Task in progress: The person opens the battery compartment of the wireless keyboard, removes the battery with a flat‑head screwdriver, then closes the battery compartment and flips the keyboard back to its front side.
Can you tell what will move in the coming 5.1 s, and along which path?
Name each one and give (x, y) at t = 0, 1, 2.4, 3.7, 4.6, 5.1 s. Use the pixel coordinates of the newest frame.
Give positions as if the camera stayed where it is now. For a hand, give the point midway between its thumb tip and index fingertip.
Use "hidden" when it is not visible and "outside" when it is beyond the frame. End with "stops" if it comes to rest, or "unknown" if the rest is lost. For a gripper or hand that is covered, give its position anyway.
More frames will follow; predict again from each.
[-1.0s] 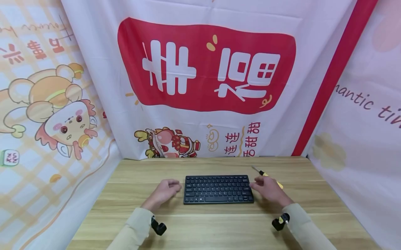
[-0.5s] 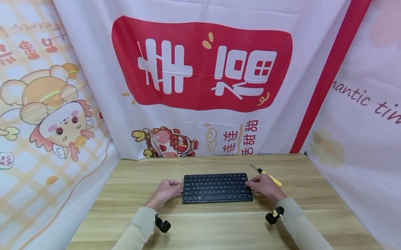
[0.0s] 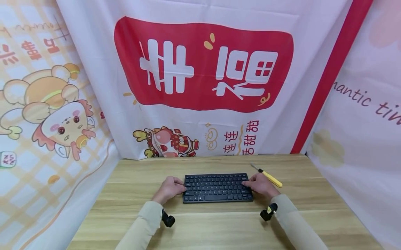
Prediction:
black wireless keyboard: (217, 188) (216, 184) (206, 167) (194, 163) (212, 179) (214, 185)
small black battery cover: hidden hidden hidden (218, 162) (235, 166) (235, 173)
left hand: (182, 186) (221, 187) (208, 163) (181, 159) (178, 178) (180, 186)
right hand: (243, 185) (241, 178) (234, 153) (219, 172) (238, 174) (241, 182)

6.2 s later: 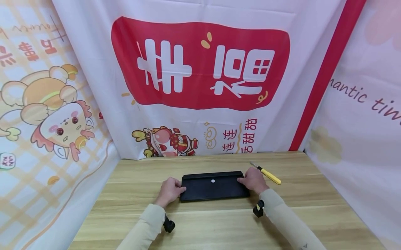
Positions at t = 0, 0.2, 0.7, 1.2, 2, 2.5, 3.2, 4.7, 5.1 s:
left hand: (180, 190) (180, 190) (180, 180) (182, 176) stops
right hand: (239, 181) (239, 182) (237, 177) (232, 173) stops

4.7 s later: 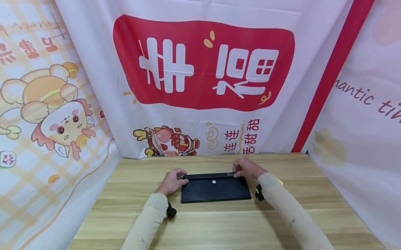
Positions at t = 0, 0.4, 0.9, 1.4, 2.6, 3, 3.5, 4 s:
yellow-handled flat-head screwdriver: (279, 182) (279, 182) (279, 182) (279, 182) (279, 182) (279, 182) (279, 182) (268, 176)
small black battery cover: (232, 174) (233, 174) (233, 173) (230, 167) stops
right hand: (231, 174) (231, 174) (232, 172) (229, 166) (230, 162) (246, 160) (265, 169) (264, 177)

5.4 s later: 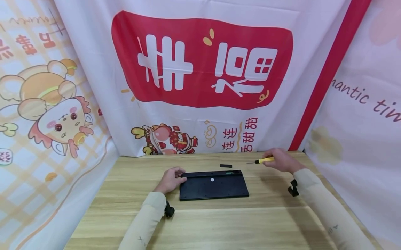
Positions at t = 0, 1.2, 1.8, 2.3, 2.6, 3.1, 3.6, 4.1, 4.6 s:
yellow-handled flat-head screwdriver: (263, 160) (245, 165) (238, 164) (244, 165) (247, 166) (252, 168) (259, 165) (266, 166) (266, 170)
right hand: (259, 162) (241, 168) (235, 167) (244, 165) (248, 166) (249, 169) (255, 165) (262, 167) (263, 172)

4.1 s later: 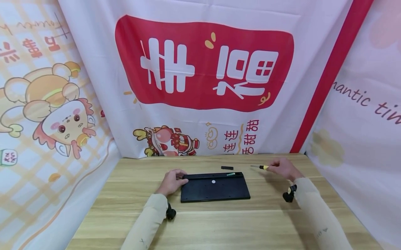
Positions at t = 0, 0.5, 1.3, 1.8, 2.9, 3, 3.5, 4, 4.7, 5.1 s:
yellow-handled flat-head screwdriver: (267, 168) (268, 172) (267, 174) hidden (270, 177) stops
green battery: (231, 174) (231, 174) (231, 174) (231, 174) (231, 175) (230, 175) (231, 170) (221, 164) (210, 169) (210, 169)
right hand: (263, 169) (265, 174) (263, 174) (242, 172) (230, 175) (230, 175) (231, 170) (220, 165) (210, 169) (210, 169)

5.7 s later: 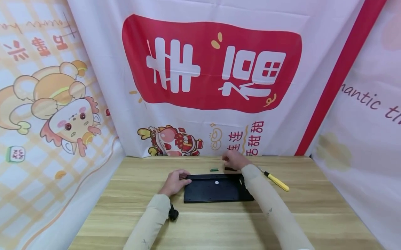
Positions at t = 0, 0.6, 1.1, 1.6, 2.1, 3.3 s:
small black battery cover: (231, 169) (230, 169) (230, 169) (232, 168) (236, 173) (236, 175)
right hand: (221, 163) (228, 168) (228, 169) (231, 168) (235, 171) (233, 176)

